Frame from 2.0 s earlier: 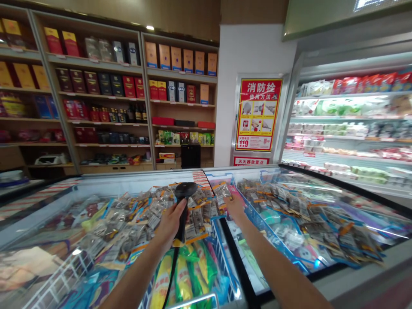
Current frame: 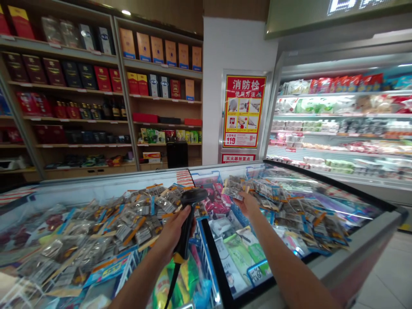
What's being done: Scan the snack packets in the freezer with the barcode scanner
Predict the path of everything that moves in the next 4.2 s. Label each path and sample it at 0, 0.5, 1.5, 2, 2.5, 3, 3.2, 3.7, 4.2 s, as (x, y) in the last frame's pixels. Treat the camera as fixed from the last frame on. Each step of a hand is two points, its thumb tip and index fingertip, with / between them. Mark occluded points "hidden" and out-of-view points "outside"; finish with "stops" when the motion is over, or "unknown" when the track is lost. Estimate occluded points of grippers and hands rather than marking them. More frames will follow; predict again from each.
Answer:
black and yellow barcode scanner: (189, 216) (192, 221) (154, 206) (158, 208) (168, 211) (185, 218) (187, 216) (192, 217) (193, 219)
clear snack packet with orange edge: (234, 189) (233, 192) (215, 198) (193, 207) (185, 205) hidden hidden hidden hidden
clear snack packet with blue edge: hidden hidden hidden hidden hidden hidden (259, 192) (249, 188) (235, 194)
left hand: (191, 206)/(193, 217) (195, 210)/(198, 225) (161, 196)/(163, 210) (165, 200)/(166, 212) (175, 202)/(176, 214) (192, 209)/(192, 221) (194, 209)/(194, 220) (196, 210)/(199, 220) (197, 210)/(200, 221)
right hand: (238, 193)/(240, 189) (237, 198)/(239, 194) (220, 199)/(227, 189) (197, 208)/(200, 196) (189, 201)/(192, 192) (256, 199)/(261, 191) (256, 198)/(255, 198) (250, 195)/(254, 188) (239, 202)/(239, 194)

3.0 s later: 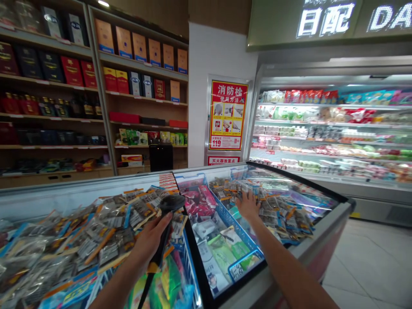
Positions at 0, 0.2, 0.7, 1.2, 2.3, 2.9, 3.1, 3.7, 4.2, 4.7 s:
black and yellow barcode scanner: (165, 223) (168, 221) (174, 221) (174, 223) (187, 202) (180, 206) (172, 199) (182, 197) (277, 206) (266, 227)
clear snack packet with blue edge: hidden (241, 193) (232, 190) (219, 196) (224, 195) (228, 198) (218, 200) hidden hidden hidden
clear snack packet with orange edge: hidden hidden hidden hidden hidden hidden hidden hidden (232, 193) (223, 194)
left hand: (173, 213)/(174, 226) (176, 213)/(176, 224) (178, 213)/(181, 224) (178, 214)/(182, 225) (190, 194)/(192, 210) (186, 198)/(186, 212) (176, 190)/(178, 202) (183, 190)/(191, 195) (243, 198)/(236, 198) (220, 192)/(220, 193)
right hand: (239, 200)/(243, 191) (238, 199)/(238, 199) (233, 196)/(237, 189) (222, 203)/(223, 195) (226, 203)/(227, 195) (232, 204)/(234, 196) (221, 206)/(223, 199) (209, 200)/(198, 197) (279, 196)/(272, 196) (264, 210)/(257, 214)

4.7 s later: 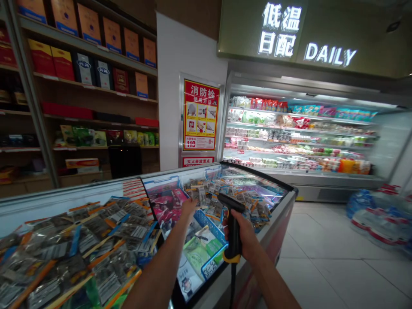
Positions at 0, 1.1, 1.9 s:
black and yellow barcode scanner: (233, 223) (207, 219) (228, 213)
clear snack packet with orange edge: (196, 197) (158, 196) (153, 198)
left hand: (194, 195)/(193, 196) (161, 200)/(161, 198) (152, 199)/(154, 198)
right hand: (231, 208)/(226, 212) (205, 207)/(198, 214) (228, 204)/(222, 206)

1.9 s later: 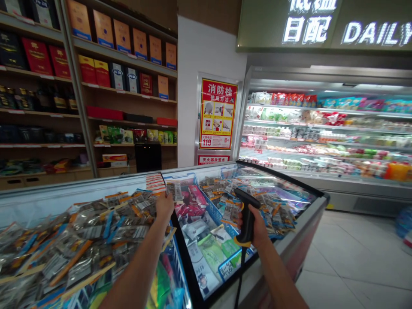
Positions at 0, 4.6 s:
black and yellow barcode scanner: (247, 215) (236, 217)
left hand: (172, 193)/(173, 192) (201, 196)/(201, 198)
right hand: (248, 205)/(241, 207) (239, 206)/(232, 210)

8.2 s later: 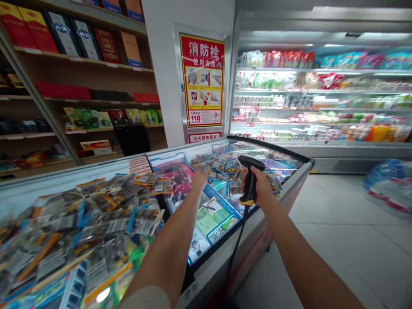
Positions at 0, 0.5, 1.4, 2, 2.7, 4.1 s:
black and yellow barcode scanner: (250, 178) (239, 183) (226, 189) (228, 190) (235, 189) (238, 191)
clear snack packet with orange edge: (203, 169) (209, 180) (195, 176) (194, 177) hidden hidden
left hand: (210, 171)/(207, 172) (203, 173)/(203, 174) (191, 187)/(192, 179) (191, 186)/(192, 178) (184, 176)/(186, 177) unknown
right hand: (251, 167)/(248, 174) (239, 171)/(234, 177) (224, 174)/(219, 182) (224, 174)/(219, 182) (231, 172)/(225, 180) (232, 176)/(229, 184)

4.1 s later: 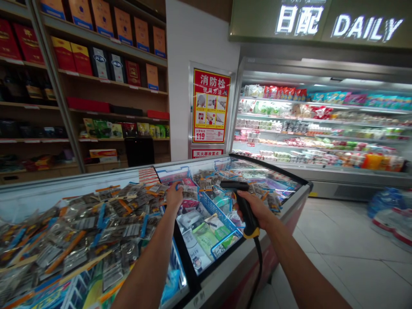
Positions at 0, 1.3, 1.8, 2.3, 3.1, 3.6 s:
black and yellow barcode scanner: (243, 206) (245, 204) (235, 207) (244, 201) (262, 199) (245, 199)
clear snack packet with orange edge: hidden hidden (197, 180) (180, 180) hidden hidden
right hand: (238, 192)/(235, 199) (242, 191)/(240, 199) (233, 191)/(226, 197) (241, 187)/(237, 195) (260, 187)/(258, 194) (243, 185)/(241, 192)

